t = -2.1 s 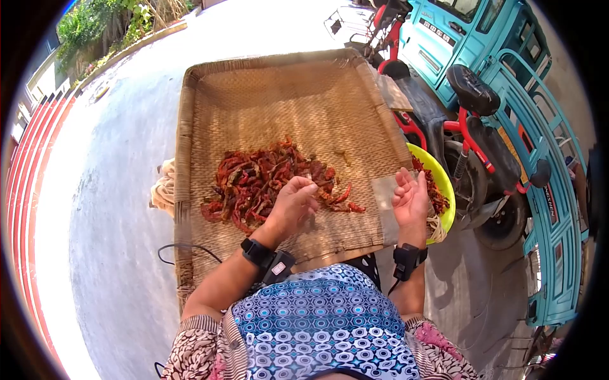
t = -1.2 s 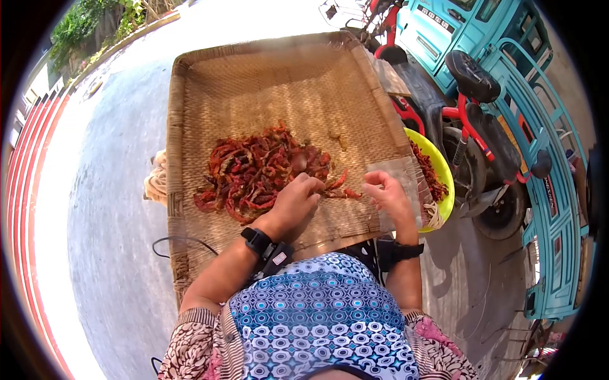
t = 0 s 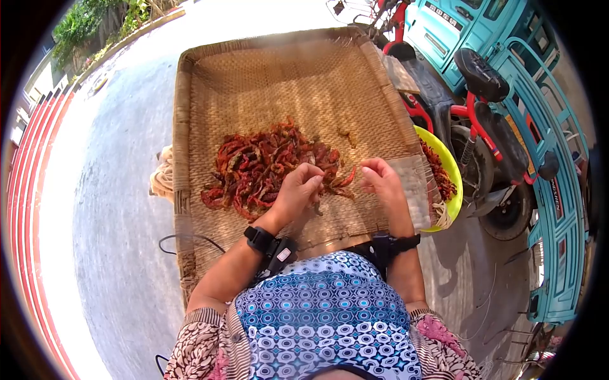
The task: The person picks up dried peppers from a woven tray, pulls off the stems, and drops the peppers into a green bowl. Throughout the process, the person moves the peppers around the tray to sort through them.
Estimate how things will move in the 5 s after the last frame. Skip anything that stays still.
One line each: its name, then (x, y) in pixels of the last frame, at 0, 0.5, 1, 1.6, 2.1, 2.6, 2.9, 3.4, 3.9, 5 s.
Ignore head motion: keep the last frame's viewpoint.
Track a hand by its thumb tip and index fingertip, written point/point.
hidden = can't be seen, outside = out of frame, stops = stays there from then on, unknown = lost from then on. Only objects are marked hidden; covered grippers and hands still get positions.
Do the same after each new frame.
brownish dried pepper: hidden (332, 178) (388, 151) hidden hidden hidden hidden hidden hidden hidden
thin orange-brown dried pepper: (342, 193) (342, 193) (342, 193) (330, 196) (424, 148) hidden hidden hidden hidden hidden
curved red dried pepper: (346, 180) (346, 180) (346, 180) (346, 180) (346, 180) (346, 180) (346, 180) (346, 180) (334, 187) hidden
crumpled red dried pepper: hidden hidden hidden hidden hidden (327, 176) (321, 181) (389, 153) hidden hidden
left hand: (320, 178)/(322, 176) (323, 180)/(323, 177) (317, 179)/(318, 173) (323, 193)/(322, 187) (320, 190)/(320, 182) (322, 188)/(320, 177) (319, 179)/(322, 181) (317, 184)/(319, 183) (320, 186)/(319, 183) (268, 145)/(254, 123)
right hand: (368, 169)/(367, 163) (342, 183)/(343, 175) (390, 157)/(388, 157) (337, 197)/(340, 198) (439, 156)/(433, 152) (336, 177)/(338, 170) (328, 183)/(327, 179) (393, 157)/(392, 156) (345, 186)/(344, 180) (353, 150)/(350, 134)

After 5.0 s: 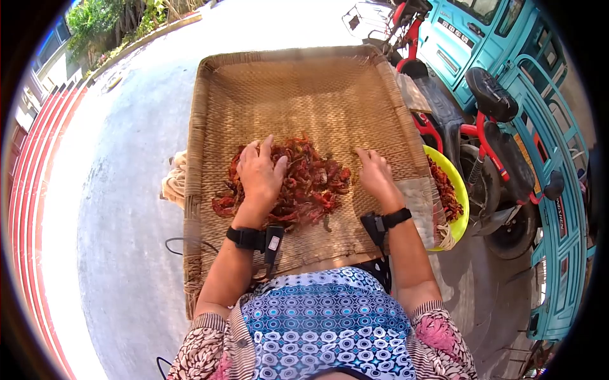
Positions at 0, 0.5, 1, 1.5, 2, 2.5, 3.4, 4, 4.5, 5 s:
pile of dried red peppers: (285, 182) (289, 190) (295, 193) stops
yellowish dried pepper: (356, 152) (348, 164) (337, 179) (330, 191) (398, 161) hidden hidden hidden hidden hidden
small dark dried pepper: hidden hidden hidden hidden hidden hidden hidden hidden (317, 200) (398, 179)
left hand: (283, 159)/(270, 136) (298, 179)/(290, 172) (321, 184)/(317, 174) (322, 182)/(321, 183) (327, 202)/(327, 194) (324, 205)/(325, 203) (333, 208)/(332, 205) (276, 195)/(274, 183) (310, 205)/(315, 193) (287, 181)/(287, 169)
right hand: (364, 168)/(362, 152) (333, 194)/(324, 182) (349, 182)/(345, 174) (340, 190)/(334, 196) (410, 173)/(397, 173) (348, 214)/(349, 206) (341, 211)/(341, 209) (432, 181)/(425, 177) (326, 208)/(325, 204) (409, 179)/(398, 182)

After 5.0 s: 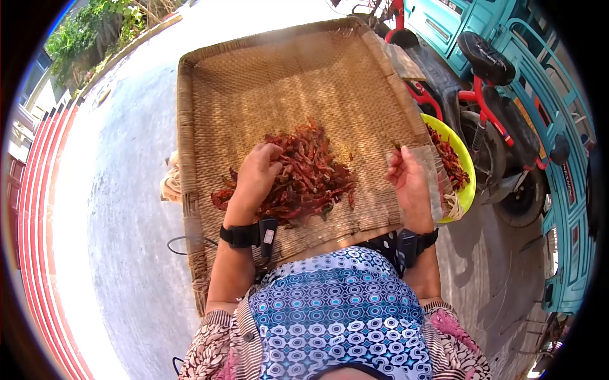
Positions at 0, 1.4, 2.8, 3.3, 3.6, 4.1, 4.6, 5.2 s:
long brown dried pepper: hidden (321, 177) (422, 208) (422, 208) (422, 208) (412, 201) (466, 179) hidden
slender red dried pepper: hidden hidden (326, 177) (370, 138) hidden hidden hidden hidden
orange dried pepper: hidden hidden hidden hidden hidden hidden (333, 177) (360, 160)
left hand: (280, 164)/(279, 152) (285, 165)/(284, 159) (324, 174)/(319, 171) (320, 180)/(317, 175) (307, 184)/(315, 176) (317, 168)/(313, 168) (317, 165)/(315, 165) (325, 182)/(316, 179)
right hand: (408, 148)/(397, 152) (332, 179)/(329, 180) (330, 181)/(330, 185) (376, 154)/(368, 162) (424, 166)/(424, 171) (415, 201)/(416, 196) (430, 154)/(434, 150) (374, 164)/(366, 174)

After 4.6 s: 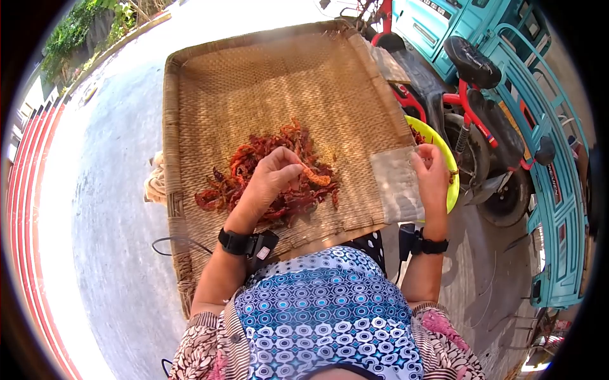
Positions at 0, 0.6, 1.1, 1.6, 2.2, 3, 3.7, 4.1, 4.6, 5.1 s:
orange dried pepper: (317, 177) (344, 160) hidden hidden hidden hidden hidden hidden hidden hidden
wide crimson dried pepper: hidden hidden (318, 193) (326, 181) hidden hidden hidden hidden hidden hidden
wrinkled red dried pepper: hidden hidden hidden hidden hidden (320, 178) (340, 185) (428, 150) hidden hidden
left hand: (301, 165)/(299, 165) (309, 182)/(300, 179) (302, 190)/(303, 185) (313, 180)/(315, 183) (301, 189)/(310, 178) (313, 175)/(311, 179) (312, 172)/(309, 180) (312, 173)/(307, 182) (323, 185)/(325, 188) (337, 203)/(338, 201)
right hand: (414, 154)/(418, 151) (358, 164)/(350, 174) (364, 168)/(353, 171) (338, 183)/(337, 180) (388, 161)/(382, 159) (325, 185)/(323, 180) (341, 168)/(337, 177) (422, 151)/(409, 151) (338, 179)/(335, 180) (414, 160)/(403, 161)

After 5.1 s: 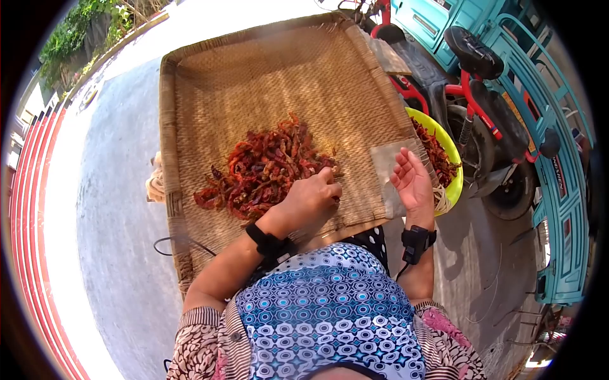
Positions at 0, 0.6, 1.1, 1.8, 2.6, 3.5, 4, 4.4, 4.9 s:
reddish-brown dried pepper: hidden hidden hidden (331, 180) (384, 174) hidden hidden hidden hidden
pointed red dried pepper: hidden hidden hidden hidden hidden hidden (321, 172) (358, 150) hidden
left hand: (336, 198)/(337, 197) (332, 180)/(333, 167) (318, 182)/(317, 179) (324, 179)/(323, 178) (300, 170)/(303, 165) (318, 176)/(316, 171) (317, 167)/(317, 166) (298, 163)/(297, 158) (283, 149)/(286, 137)
right hand: (415, 153)/(404, 154) (350, 174)/(349, 184) (407, 154)/(399, 152) (342, 183)/(343, 178) (388, 158)/(381, 155) (422, 143)/(420, 148) (328, 175)/(325, 176) (364, 155)/(358, 163) (391, 151)/(380, 150)

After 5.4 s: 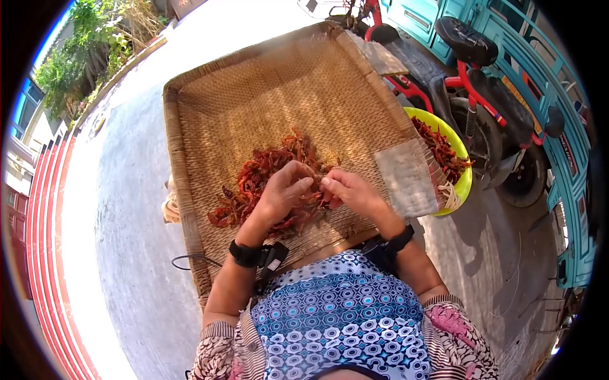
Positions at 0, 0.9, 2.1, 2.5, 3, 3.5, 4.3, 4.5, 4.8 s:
bright red dried pepper: hidden hidden hidden hidden (319, 202) (323, 214) (334, 207) (353, 168) hidden
left hand: (311, 178)/(313, 176) (312, 181)/(317, 173) (295, 184)/(296, 175) (306, 205)/(303, 196) (313, 192)/(311, 189) (298, 179)/(298, 177) (326, 199)/(324, 193) (302, 183)/(299, 174) (245, 186)/(245, 183)
right hand: (324, 179)/(322, 188) (382, 152)/(370, 161) (317, 186)/(319, 192) (337, 176)/(334, 187) (370, 166)/(364, 169) (335, 211)/(335, 212) (329, 196)/(329, 205) (358, 169)/(355, 181) (425, 144)/(407, 143)

